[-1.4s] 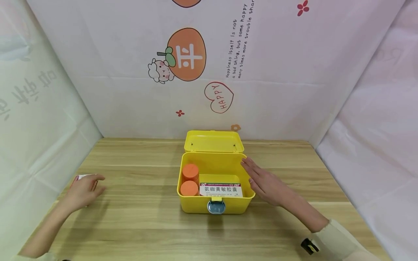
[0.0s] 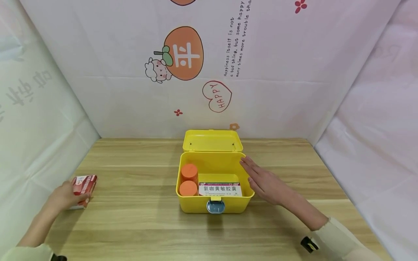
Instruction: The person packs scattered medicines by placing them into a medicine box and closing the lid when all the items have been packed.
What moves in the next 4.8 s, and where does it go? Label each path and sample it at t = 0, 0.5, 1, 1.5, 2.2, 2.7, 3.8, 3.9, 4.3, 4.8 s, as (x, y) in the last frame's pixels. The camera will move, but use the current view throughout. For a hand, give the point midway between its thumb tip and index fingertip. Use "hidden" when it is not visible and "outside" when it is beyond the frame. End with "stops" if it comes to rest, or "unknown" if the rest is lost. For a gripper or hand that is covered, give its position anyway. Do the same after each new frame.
red and white medicine carton: (80, 191) (79, 191) (82, 190) (84, 188) (90, 184) (94, 183) (107, 178) (109, 178) (115, 177) (127, 174)

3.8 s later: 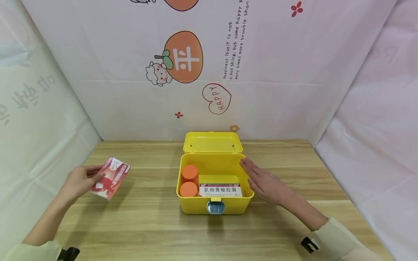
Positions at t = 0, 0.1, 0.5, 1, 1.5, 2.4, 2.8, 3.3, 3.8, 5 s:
red and white medicine carton: (110, 178) (112, 178) (116, 177) (127, 174) (142, 169) (164, 164) (173, 163) (187, 163) (203, 167) (222, 181)
left hand: (108, 171) (109, 170) (115, 169) (128, 165) (141, 160) (164, 156) (174, 154) (190, 154) (205, 157) (230, 172)

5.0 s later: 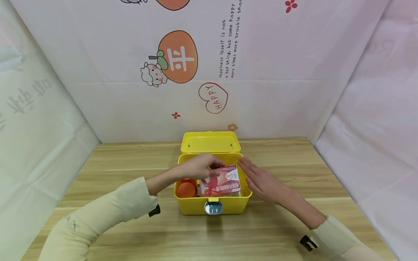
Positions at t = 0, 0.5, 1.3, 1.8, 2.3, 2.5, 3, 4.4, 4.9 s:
yellow medicine case lid: (210, 142) (210, 142) (210, 142) (210, 142) (210, 142) (210, 142) (210, 142) (210, 137) (210, 133)
left hand: (227, 171) (231, 176) (228, 187) (218, 165) (192, 145) (184, 141) (186, 147) (187, 144) (186, 142)

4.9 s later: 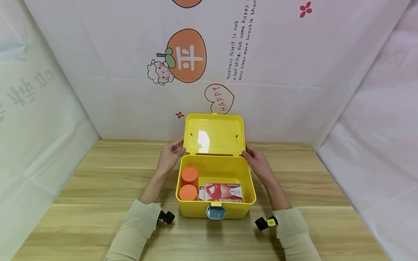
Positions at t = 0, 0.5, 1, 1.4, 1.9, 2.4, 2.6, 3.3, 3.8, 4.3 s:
right hand: (246, 144) (247, 143) (248, 142) (248, 142) (249, 141) (250, 141) (251, 141) (251, 144) (252, 147) (253, 152)

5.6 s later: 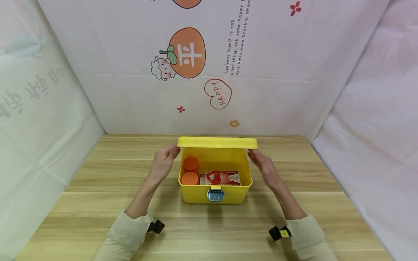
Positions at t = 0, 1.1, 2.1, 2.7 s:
yellow medicine case lid: (217, 143) (217, 154) (216, 160) (216, 162)
left hand: (185, 143) (184, 151) (184, 158) (184, 159)
right hand: (256, 147) (257, 157) stops

